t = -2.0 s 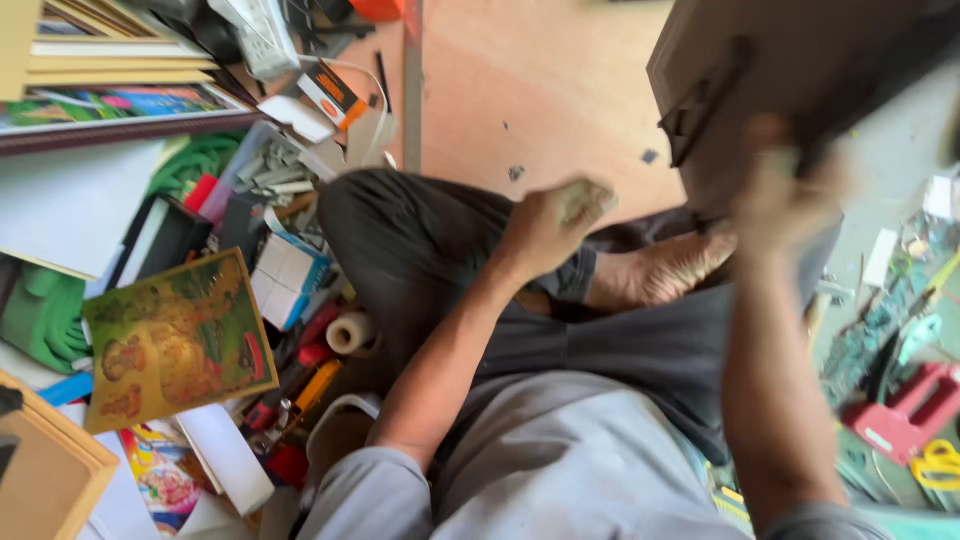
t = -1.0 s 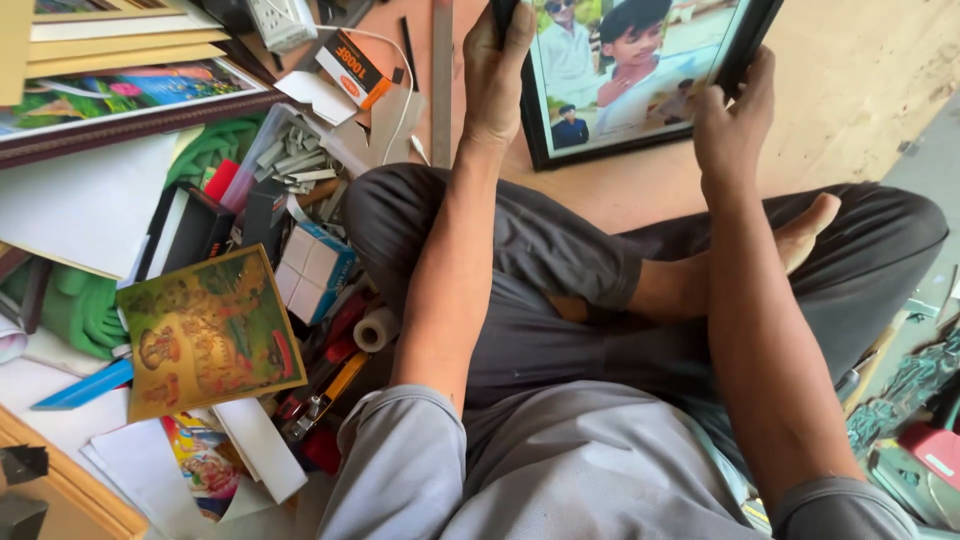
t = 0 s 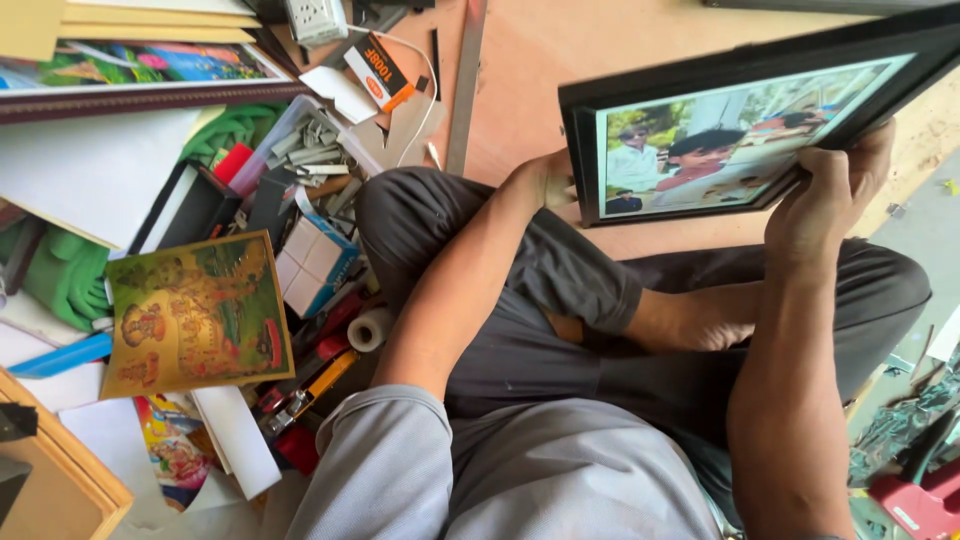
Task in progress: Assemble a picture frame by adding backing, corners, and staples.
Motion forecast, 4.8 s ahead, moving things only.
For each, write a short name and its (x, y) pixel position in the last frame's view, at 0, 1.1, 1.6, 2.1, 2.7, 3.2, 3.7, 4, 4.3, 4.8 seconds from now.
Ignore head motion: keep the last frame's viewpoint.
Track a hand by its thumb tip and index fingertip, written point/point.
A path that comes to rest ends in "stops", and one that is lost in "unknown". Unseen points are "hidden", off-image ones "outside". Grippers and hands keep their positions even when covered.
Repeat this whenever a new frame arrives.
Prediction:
black picture frame with photo: (727, 138) (707, 127) (715, 106) (715, 106) (715, 106) (715, 106) (711, 97) (688, 141) (697, 169) (692, 153)
pale blue cardboard corner protector: (410, 126) hidden hidden (491, 104) (502, 94) (729, 346) outside outside outside outside
left hand: (609, 173)/(625, 165) (450, 139)/(441, 114) (450, 127)/(430, 101) (480, 125)/(447, 69) (488, 98)/(460, 51) (645, 343)/(689, 293) outside (773, 121)/(844, 77) (800, 203)/(856, 128) (862, 188)/(827, 132)
right hand: (817, 160)/(834, 122) (832, 128)/(827, 107) (863, 126)/(885, 108) (850, 133)/(880, 111) (822, 168)/(845, 142) (666, 335)/(701, 275) (905, 340)/(907, 354) (914, 254)/(928, 257) (866, 197)/(879, 205) (833, 183)/(859, 189)

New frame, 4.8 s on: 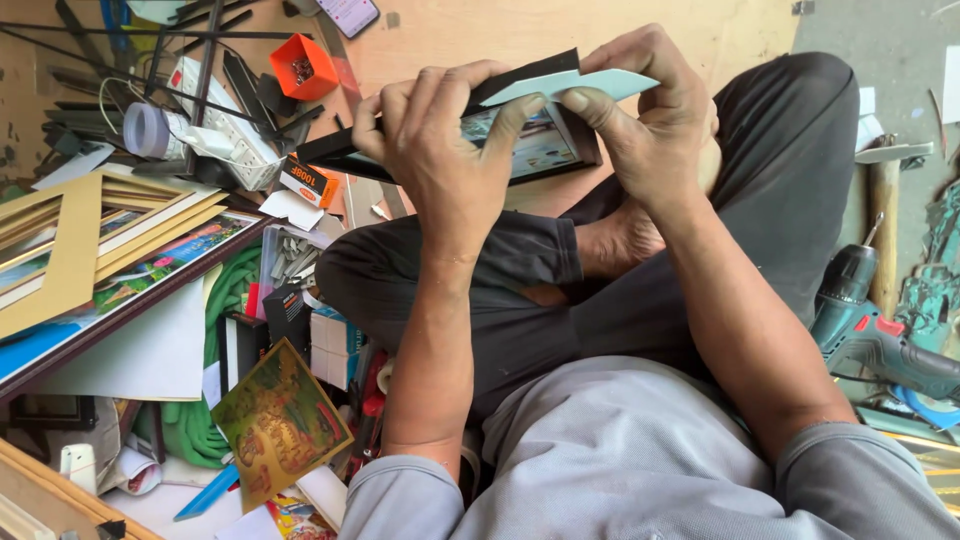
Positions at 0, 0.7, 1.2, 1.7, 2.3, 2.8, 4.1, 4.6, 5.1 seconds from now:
black picture frame with photo: (473, 132) (481, 132) (455, 177) (476, 167) (467, 178) (468, 192) (457, 194) (426, 186) (419, 185)
pale blue cardboard corner protector: (567, 85) (568, 86) (543, 121) (587, 134) (566, 152) (556, 181) (521, 161) (538, 139) (539, 150)
left hand: (551, 98)/(501, 71) (549, 101)/(506, 78) (524, 147)/(474, 141) (548, 151)/(515, 129) (547, 153)/(518, 134) (535, 168)/(515, 149) (530, 149)/(509, 139) (531, 172)/(515, 142) (528, 164)/(530, 143)
right hand: (567, 92)/(596, 80) (594, 86)/(635, 60) (585, 136)/(607, 106) (589, 133)/(595, 115) (581, 141)/(586, 124) (570, 166)/(567, 136) (515, 198)/(553, 136) (568, 147)/(566, 126) (568, 153)/(565, 123)

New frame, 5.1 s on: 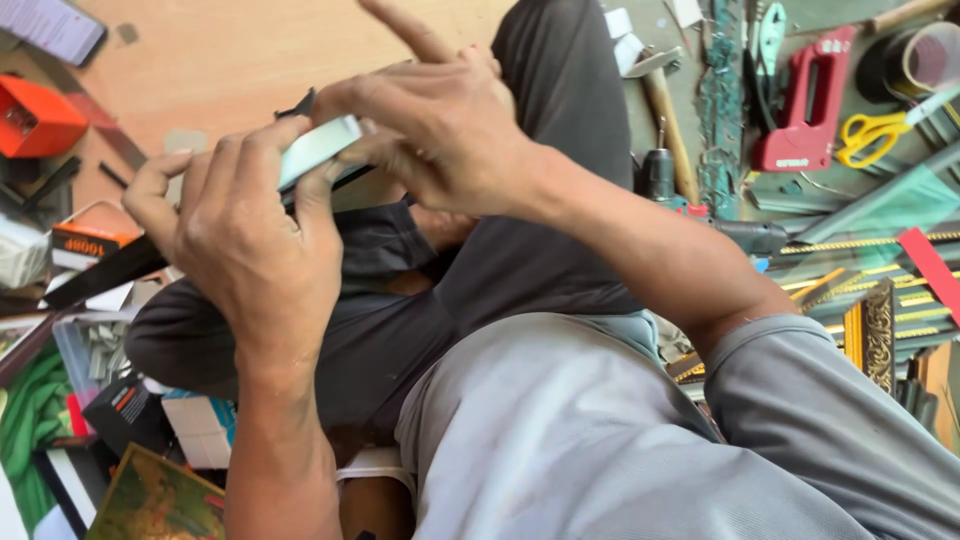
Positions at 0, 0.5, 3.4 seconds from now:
black picture frame with photo: (195, 225) (257, 212) (334, 226)
pale blue cardboard corner protector: (318, 148) (365, 175) (423, 249)
red staple gun: (806, 102) (806, 102) (573, 230)
left hand: (314, 167)/(303, 143) (331, 177)/(335, 170) (411, 265)/(413, 245)
right hand: (351, 144)/(335, 109) (613, 27)/outside (579, 260)/(582, 237)

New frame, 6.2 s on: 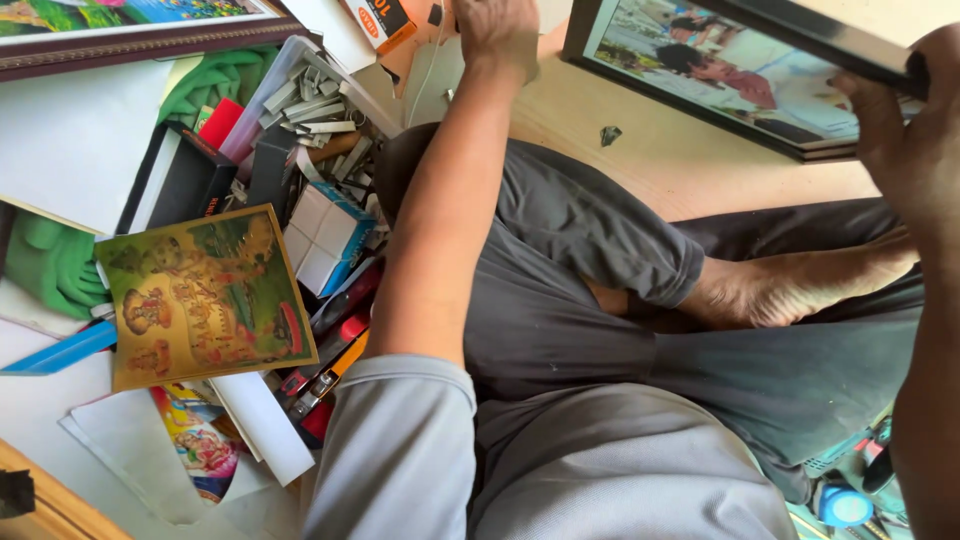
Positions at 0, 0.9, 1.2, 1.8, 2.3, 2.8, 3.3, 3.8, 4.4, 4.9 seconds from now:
black picture frame with photo: (742, 72) (667, 71) (672, 66) (738, 79) (749, 93) (764, 74) (735, 71) stops
pale blue cardboard corner protector: hidden outside outside outside (889, 37) (955, 49) (910, 90) (872, 112) (870, 107) (850, 98)
pale blue cardboard corner protector: hidden hidden outside outside (935, 14) outside outside stops
left hand: (528, 62)/(517, 12) outside outside outside (799, 51)/outside (892, 19)/(878, 1) (879, 57)/(845, 50) (857, 126)/(876, 47) (871, 106)/(840, 56) (847, 112)/(831, 57)
right hand: (865, 103)/(902, 87) (747, 90)/(804, 91) (754, 89)/(812, 75) (766, 90)/outside outside/(947, 70) outside (917, 104)/outside (880, 130)/(899, 148) (881, 124)/(904, 128) (864, 111)/(881, 122)

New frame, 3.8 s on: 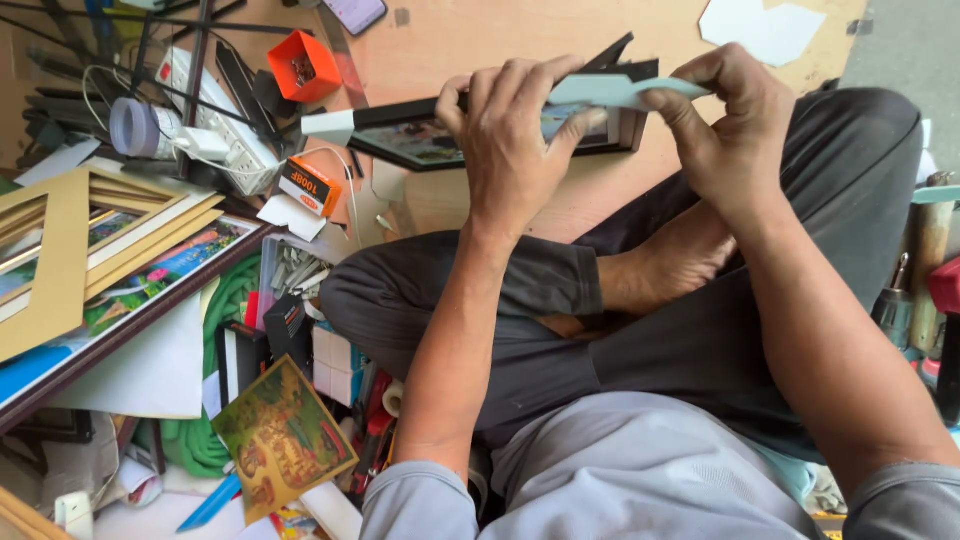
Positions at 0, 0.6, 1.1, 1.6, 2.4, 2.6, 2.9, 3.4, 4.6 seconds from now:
black picture frame with photo: (487, 123) (479, 127) (490, 125) (482, 125) (475, 125) (476, 128) (475, 128) (475, 131) (436, 150)
pale blue cardboard corner protector: (329, 126) (324, 141) (325, 143) (322, 144) (323, 150) (325, 154) (330, 154) (333, 157) (289, 177)
pale blue cardboard corner protector: (622, 91) (613, 91) (600, 89) (601, 92) (606, 97) (616, 101) (615, 95) (605, 106) (571, 128)
left hand: (609, 114)/(574, 55) (601, 98)/(560, 72) (601, 103)/(561, 72) (600, 106)/(556, 80) (598, 112)/(556, 87) (602, 116)/(559, 91) (595, 119)/(556, 92) (592, 127)/(557, 96) (573, 140)/(552, 115)
right hand: (649, 95)/(683, 96) (638, 95)/(661, 86) (619, 92)/(650, 86) (624, 94)/(657, 84) (612, 102)/(647, 97) (621, 99)/(649, 97) (621, 102)/(636, 88) (618, 109)/(624, 89) (584, 134)/(599, 109)

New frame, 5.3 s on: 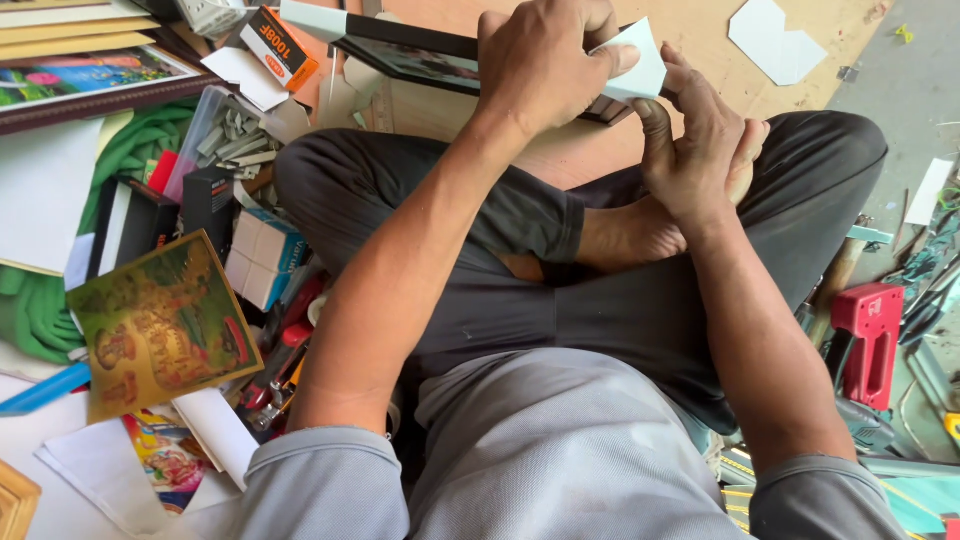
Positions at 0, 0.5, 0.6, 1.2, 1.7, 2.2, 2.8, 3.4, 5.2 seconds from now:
black picture frame with photo: (468, 63) (465, 63) (464, 61) (470, 62) (470, 67) (501, 94) (506, 107) (462, 102) (455, 108)
pale blue cardboard corner protector: (314, 21) (313, 25) (317, 19) (321, 18) (322, 25) (352, 83) (358, 98) (329, 84) (330, 97)
pale blue cardboard corner protector: (634, 63) (627, 65) (624, 63) (631, 76) (634, 81) (630, 155) (626, 190) (590, 199) (578, 196)
left hand: (632, 53)/(597, 61) (630, 65)/(595, 60) (633, 64)/(602, 35) (633, 80)/(633, 48) (627, 78)/(624, 58) (596, 141)/(614, 140) (600, 188)/(612, 171) (574, 204)/(581, 187) (555, 204)/(568, 187)
right hand: (633, 98)/(660, 72) (632, 104)/(663, 73) (633, 101)/(655, 74) (636, 92)/(660, 63) (632, 97)/(655, 70) outside (891, 343)/(920, 345) unknown

